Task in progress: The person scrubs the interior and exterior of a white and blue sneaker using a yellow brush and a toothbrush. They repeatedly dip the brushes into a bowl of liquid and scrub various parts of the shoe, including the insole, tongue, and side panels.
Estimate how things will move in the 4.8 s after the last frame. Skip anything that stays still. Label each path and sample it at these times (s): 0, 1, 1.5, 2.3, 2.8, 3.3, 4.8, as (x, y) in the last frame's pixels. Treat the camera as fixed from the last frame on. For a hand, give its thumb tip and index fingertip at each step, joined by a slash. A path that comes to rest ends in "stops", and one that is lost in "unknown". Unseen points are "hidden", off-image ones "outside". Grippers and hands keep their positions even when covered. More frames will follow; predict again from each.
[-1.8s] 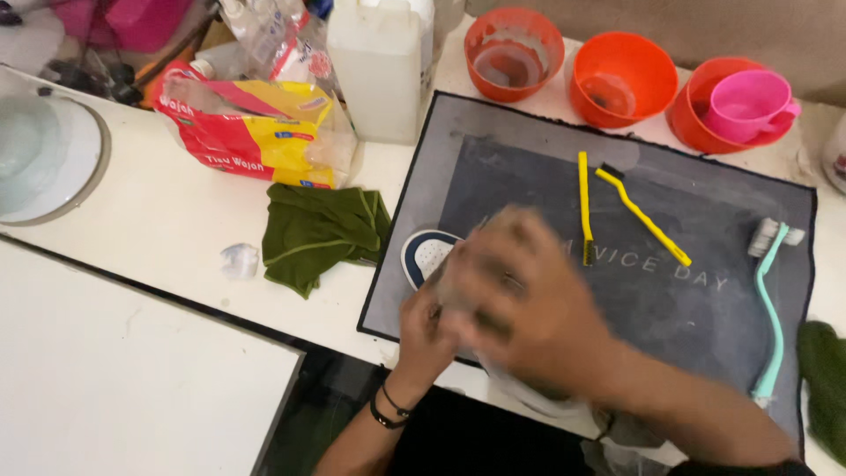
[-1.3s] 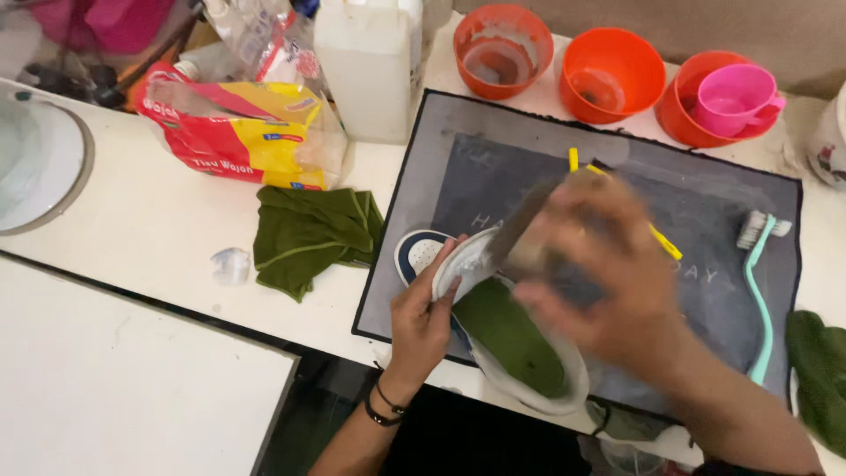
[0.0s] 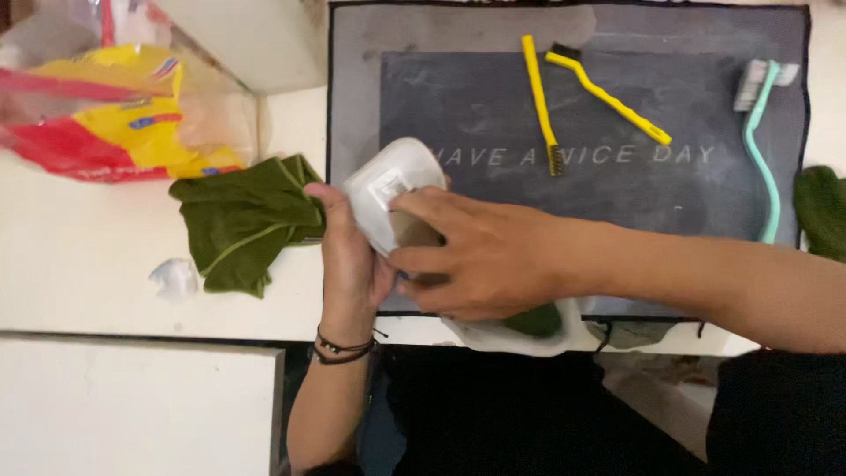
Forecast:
white and blue sneaker: (443, 258) (450, 252) (453, 253) (458, 264) (436, 266) (444, 254) (466, 251)
wooden scrub brush: (415, 235) (543, 188) stops
crumpled green cloth: (823, 212) (823, 212) (605, 197) (320, 179) (552, 89) hidden outside
yellow angled brush: (608, 97) (608, 97) (608, 97) (608, 97) (608, 97) (608, 97) (613, 74)
left hand: (313, 188)/(396, 153) (335, 215)/(390, 159) (305, 218)/(368, 163) (323, 219)/(375, 168) (289, 268)/(346, 184) (489, 344)/(452, 315) (512, 326)/(495, 310)
right hand: (427, 266)/(420, 258) (532, 232)/(543, 186) unknown

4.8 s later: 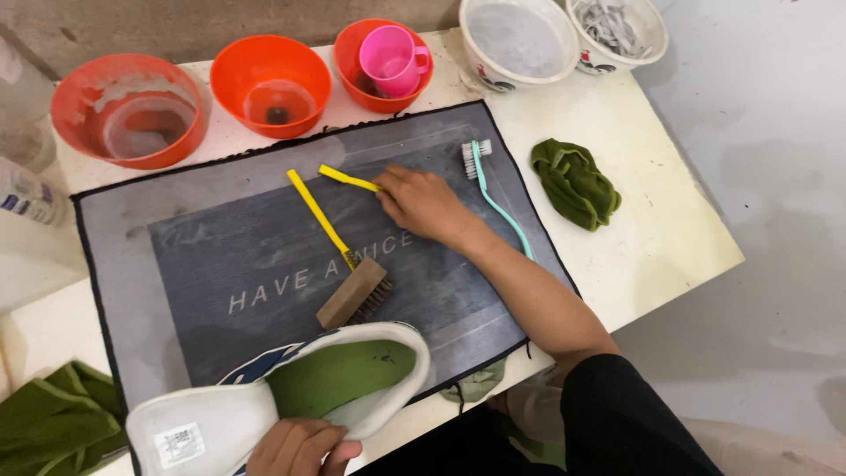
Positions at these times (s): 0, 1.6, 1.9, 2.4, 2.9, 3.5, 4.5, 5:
white and blue sneaker: (291, 394) (296, 401) (315, 392) (310, 386) (318, 390) (316, 406) (311, 409) (311, 399)
yellow angled brush: (377, 188) (282, 60) (330, 53) (277, 67) (216, 323) (235, 370) (226, 370) (217, 339)
left hand: (358, 451)/(345, 437) outside (200, 473)/(138, 433) (187, 461)/(197, 405) (214, 465)/(194, 413) (225, 471)/(195, 422) (223, 462)/(174, 417) (222, 464)/(175, 416)
right hand: (382, 203)/(379, 195) (289, 77)/(294, 79) (330, 69)/(310, 57) (274, 81)/(283, 82) (213, 407)/(224, 379) (220, 443)/(232, 404) (206, 457)/(223, 401) (221, 389)/(209, 423)

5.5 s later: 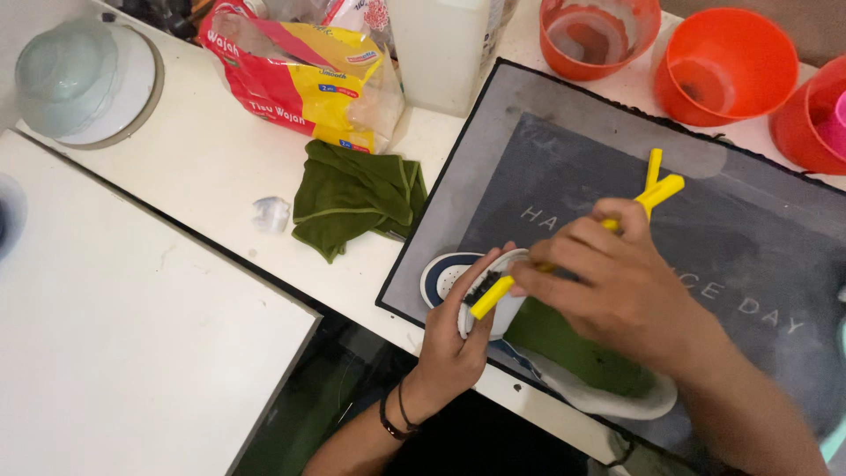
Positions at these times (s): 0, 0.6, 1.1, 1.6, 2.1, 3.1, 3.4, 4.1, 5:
white and blue sneaker: (546, 333) (551, 336) (543, 346) (552, 335) (543, 349) (542, 349) (540, 351) (549, 332) (550, 328)
yellow angled brush: (578, 246) (587, 237) (554, 265) (609, 203) (555, 266) (540, 277) (543, 275) (603, 213) (668, 150)
left hand: (496, 310)/(499, 261) (495, 318)/(493, 264) (497, 312)/(496, 263) (495, 306)/(494, 259) (503, 312)/(500, 259) (507, 318)/(498, 256) (501, 311)/(499, 258) (489, 309)/(481, 264) (485, 299)/(482, 253)
right hand: (534, 272)/(526, 274) (533, 279)/(525, 281) (521, 288)/(515, 292) (538, 257)/(543, 249) (518, 302)/(515, 301) (507, 308)/(509, 313) (517, 300)/(509, 305) (540, 265)/(535, 266) (613, 165)/(618, 165)

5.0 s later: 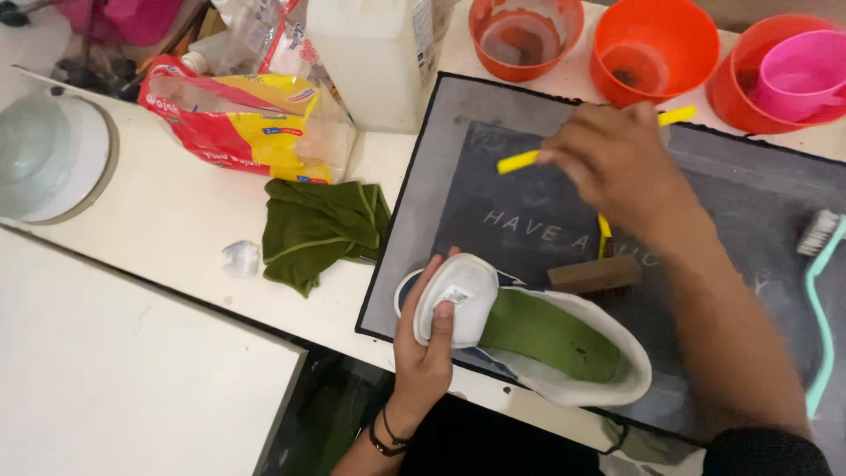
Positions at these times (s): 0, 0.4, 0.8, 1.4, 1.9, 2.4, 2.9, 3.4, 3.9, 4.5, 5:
white and blue sneaker: (522, 328) (513, 325) (512, 323) (492, 335) (502, 340) (504, 333) (512, 326) (493, 336) (496, 326) (498, 325) (506, 333)
yellow angled brush: (595, 140) (786, 49) (687, 61) (518, 244) (503, 256) (577, 185) (591, 187) (507, 298) (520, 282) (511, 310) (506, 316)
left hand: (447, 314)/(441, 267) (412, 331)/(432, 283) (409, 336)/(429, 308) (444, 338)/(449, 308) (451, 346)/(457, 330) (432, 342)/(442, 306) (423, 329)/(438, 321) (441, 331)/(441, 358) (438, 331)/(450, 354) (438, 328)/(444, 355) (435, 332)/(451, 351)
right hand: (548, 162)/(553, 162) (769, 61)/(739, 19) (674, 51)/(659, 48) (478, 304)/(475, 290) (461, 305)/(456, 304) (518, 231)/(528, 215) (535, 218)/(546, 202) (475, 349)/(469, 354) (484, 329)/(473, 337) (465, 362)/(457, 355) (481, 349)/(468, 364)

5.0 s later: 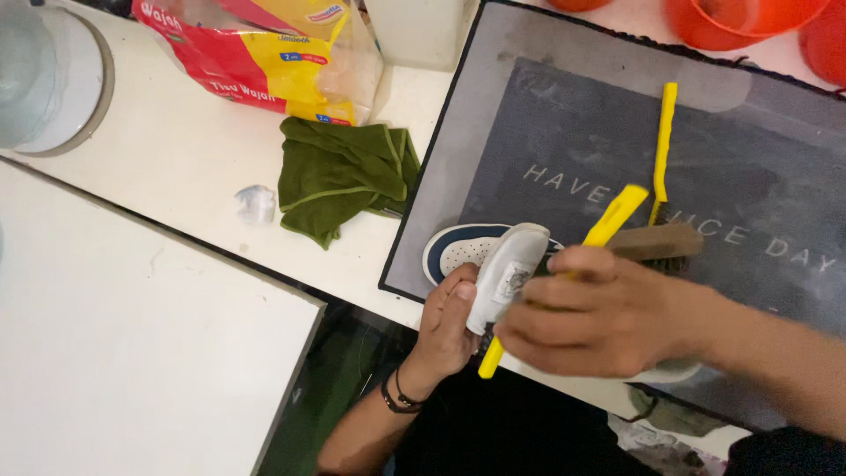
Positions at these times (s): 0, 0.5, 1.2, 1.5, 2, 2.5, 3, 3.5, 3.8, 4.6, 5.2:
white and blue sneaker: (549, 294) (551, 300) (557, 303) (561, 302) (572, 286) (544, 293) (503, 320) (523, 317) stops
yellow angled brush: (562, 278) (563, 240) (547, 227) (559, 235) outside outside outside (796, 38) (646, 184) (579, 201) (552, 255)
left hand: (470, 288)/(484, 308) (459, 282)/(474, 302) (439, 273)/(457, 290) (434, 271)/(445, 294) (424, 278)/(441, 234) (520, 256)/(538, 259) (457, 301)/(426, 314) (476, 298)/(458, 304) (469, 292)/(474, 288) (479, 308)/(473, 299) (482, 316)/(478, 302)
right hand: (529, 312)/(515, 327) (515, 261)/(505, 276) (505, 272)/(497, 284) (525, 283)/(518, 301) (794, 139)/(787, 116) outside outside (785, 61)/(776, 70) (625, 202)/(611, 218) (544, 234)/(539, 250) (540, 276)/(519, 279)

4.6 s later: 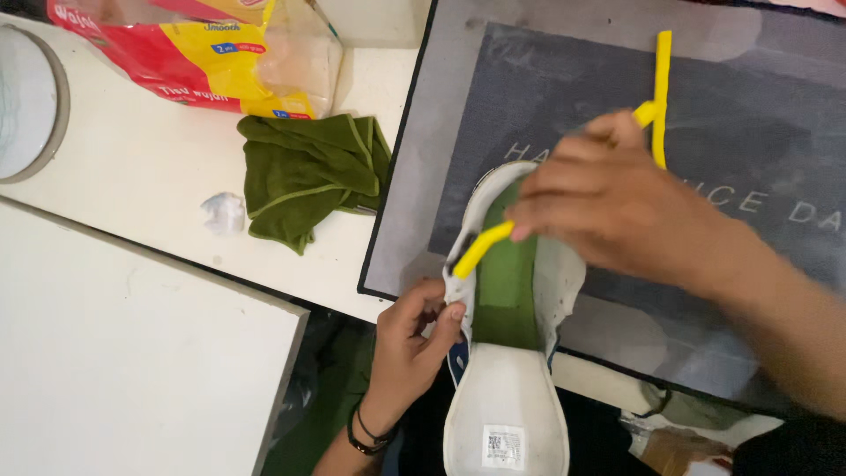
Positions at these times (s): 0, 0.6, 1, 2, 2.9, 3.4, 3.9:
yellow angled brush: (555, 193) (531, 256) (566, 187) (565, 190) (584, 168) (515, 221) (549, 176)
left hand: (459, 318)/(453, 308) (464, 326)/(458, 311) (460, 318)/(455, 314) (453, 314)/(462, 303) (450, 312)/(451, 288) (448, 289)/(468, 196) (495, 277)/(468, 198)
right hand: (520, 233)/(513, 252) (520, 279)/(494, 286) (533, 242)/(523, 265) (543, 251)/(519, 270) (536, 214)/(538, 227) (519, 239)/(509, 255) (544, 195)/(536, 215)

